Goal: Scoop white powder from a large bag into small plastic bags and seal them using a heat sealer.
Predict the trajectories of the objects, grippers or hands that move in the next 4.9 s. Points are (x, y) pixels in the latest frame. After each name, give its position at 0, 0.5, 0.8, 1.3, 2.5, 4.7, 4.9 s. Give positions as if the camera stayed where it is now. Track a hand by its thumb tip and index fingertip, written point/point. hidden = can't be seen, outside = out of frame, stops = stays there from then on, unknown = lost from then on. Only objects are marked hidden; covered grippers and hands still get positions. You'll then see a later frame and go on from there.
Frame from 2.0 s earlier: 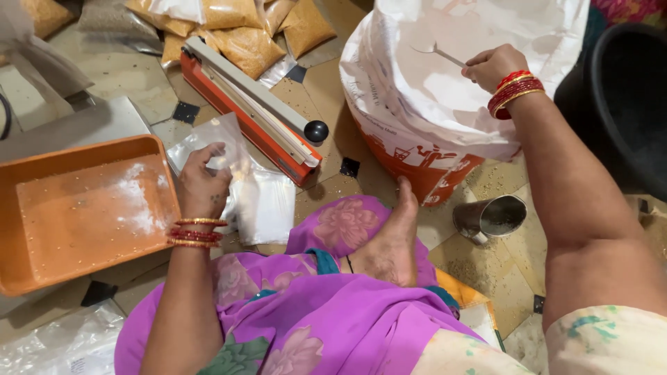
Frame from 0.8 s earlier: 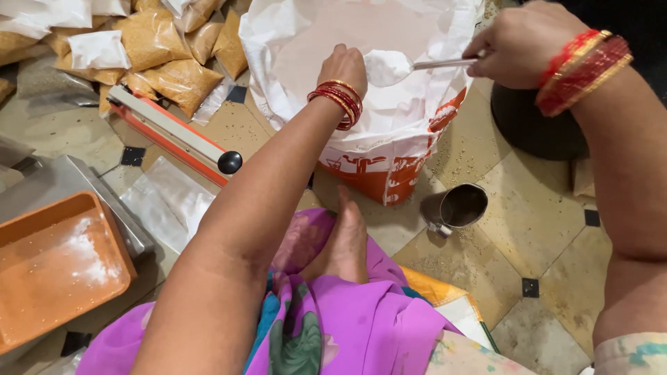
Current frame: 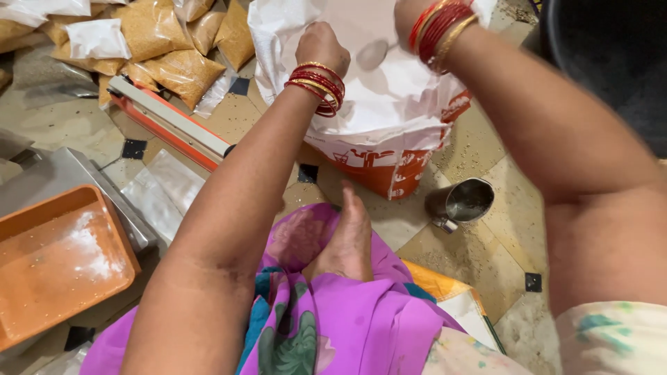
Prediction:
metal spoon: (384, 48) (362, 67) (369, 43) (406, 20) (422, 27) (308, 65) (205, 151)
left hand: (334, 52)/(327, 47) (331, 55)/(325, 47) (329, 52)/(324, 49) (338, 52)/(330, 47) (340, 51)/(334, 53) (137, 305)/(131, 294) (139, 341)/(130, 332)
right hand: (404, 43)/(406, 39) (378, 73)/(391, 66) (394, 54)/(396, 48) (461, 25)/(463, 15) (457, 6)/(462, 14) (396, 65)/(393, 48) (264, 134)/(264, 114)

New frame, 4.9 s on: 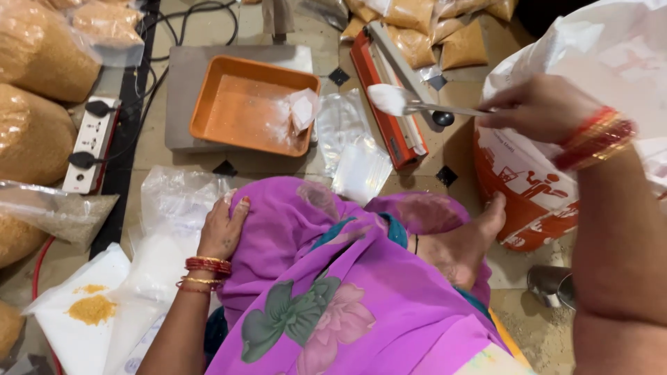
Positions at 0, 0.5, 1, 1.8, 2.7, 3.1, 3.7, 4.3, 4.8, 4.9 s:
metal spoon: (422, 105) (333, 105) (333, 93) (659, 92) (609, 96) (607, 84) (651, 60) (350, 89) (319, 86) (321, 83)
left hand: (247, 202)/(235, 193) (252, 232)/(237, 237) (248, 229)/(241, 241) (253, 235)/(243, 243) (252, 232)/(242, 239) (252, 230)/(244, 238) (283, 209)/(267, 217) (279, 207)/(267, 217) (277, 210)/(264, 223) (278, 210)/(264, 223)
right hand: (485, 121)/(486, 110) (362, 102)/(369, 107) (358, 105)/(369, 101) outside (634, 118)/(652, 113) (634, 111)/(646, 107) outside (393, 92)/(393, 82) (343, 84)/(352, 89) (347, 82)/(354, 88)

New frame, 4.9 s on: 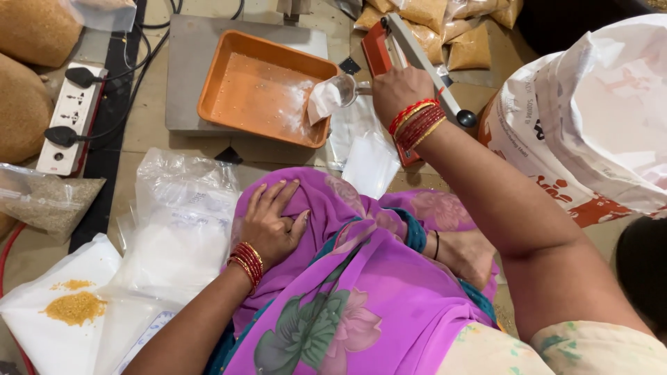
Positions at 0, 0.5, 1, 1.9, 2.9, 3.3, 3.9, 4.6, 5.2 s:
metal spoon: (359, 89) (377, 93) (358, 91) (616, 137) (605, 131) (573, 123) (639, 115) (376, 96) (369, 94)
right hand: (387, 92)/(390, 98) (413, 97)/(417, 104) (384, 100)/(388, 103) (633, 154)/(641, 150) (631, 152)/(642, 147) (590, 139)/(604, 139) outside (405, 104)/(407, 97) (403, 102)/(406, 104)

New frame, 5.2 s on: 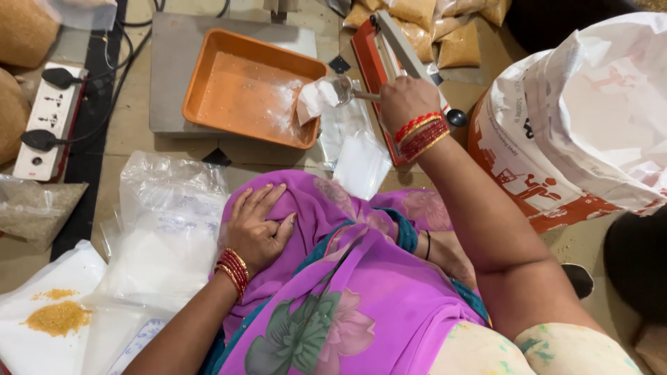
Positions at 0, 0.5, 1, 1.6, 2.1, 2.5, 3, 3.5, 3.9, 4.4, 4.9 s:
metal spoon: (356, 94) (354, 100) (387, 111) (635, 120) hidden hidden hidden hidden hidden hidden hidden
left hand: (294, 219)/(278, 231) (293, 216)/(278, 230) (293, 215)/(277, 228) (292, 205)/(277, 201) (293, 189)/(285, 161) (383, 205)/(351, 201) (250, 237)/(212, 232) (281, 234)/(254, 224) (334, 195)/(313, 178) (350, 213)/(322, 198) (292, 326)/(264, 318)
right hand: (391, 100)/(394, 103) (390, 106)/(390, 107) (431, 136)/(432, 125) (652, 145)/(666, 143) (522, 199)/(531, 183) (448, 243)/(448, 217) (461, 234)/(460, 219) (446, 276)/(449, 254) (469, 274)/(472, 258) (481, 264)/(483, 253) (468, 253)/(469, 237)

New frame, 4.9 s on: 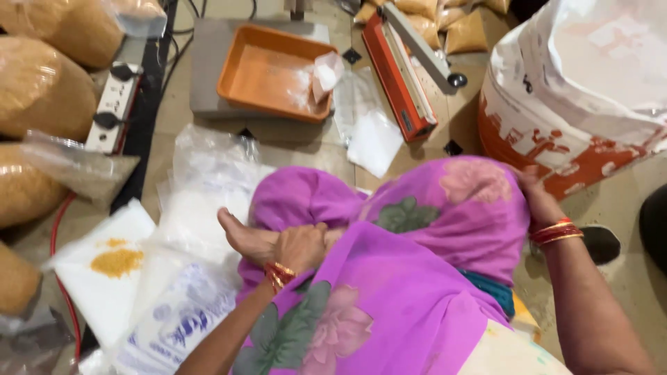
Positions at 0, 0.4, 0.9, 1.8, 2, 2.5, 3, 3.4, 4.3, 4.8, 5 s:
small clear plastic bag: (326, 75) (326, 75) (325, 59) (375, 104) (368, 113) (363, 115) (379, 101) (384, 104) (384, 87) (387, 87) (391, 82)
orange heat sealer with grey lever: (404, 71) (404, 71) (404, 71) (404, 71) (404, 71) (404, 71) (404, 71) (404, 71) (389, 64) (393, 65) (394, 61)
left hand: (341, 239)/(316, 237) (337, 164)/(336, 151) (335, 87)/(327, 75) (357, 105)/(356, 106) (353, 121)/(349, 120) (349, 115)/(348, 102) (360, 112)/(347, 99) (378, 110)/(377, 119) (382, 93)/(377, 98) (382, 90)/(378, 96) (382, 83)/(381, 90)
right hand: (499, 191)/(499, 178) (418, 184)/(414, 161) (366, 125)/(366, 117) (394, 115)/(392, 112) (383, 125)/(385, 124) (377, 123)/(380, 118) (387, 104)/(391, 105) (402, 101)/(402, 108) (421, 75)/(426, 75) (426, 75)/(429, 84) (427, 74)/(428, 85)

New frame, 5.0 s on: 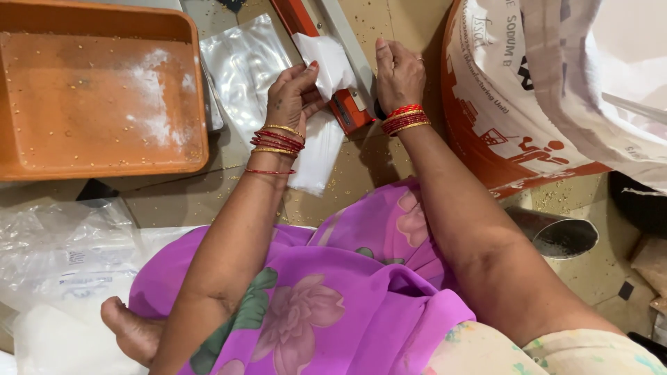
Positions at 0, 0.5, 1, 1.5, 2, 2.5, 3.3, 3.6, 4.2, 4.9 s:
small clear plastic bag: (326, 64) (324, 68) (325, 71) (307, 84) (294, 122) (289, 116) (285, 122) (284, 177) hidden hidden
orange heat sealer with grey lever: (327, 35) (331, 35) (331, 37) (318, 69) stops
left hand: (312, 66)/(313, 64) (312, 76)/(311, 75) (322, 71)/(311, 72) (298, 104)/(283, 93) (285, 124)/(280, 109) (285, 112)/(276, 108) (279, 110)/(275, 105) (189, 80)/(174, 61) (169, 66)/(177, 72) (196, 76)/(200, 74)
right hand: (381, 39)/(383, 46) (383, 34)/(381, 59) (395, 30)/(389, 39) (345, 112)/(339, 112) (301, 125)/(298, 110) (294, 123)/(292, 100) (288, 143)/(289, 122) (287, 176)/(296, 173) (296, 138)/(299, 111) (297, 172)/(298, 120)

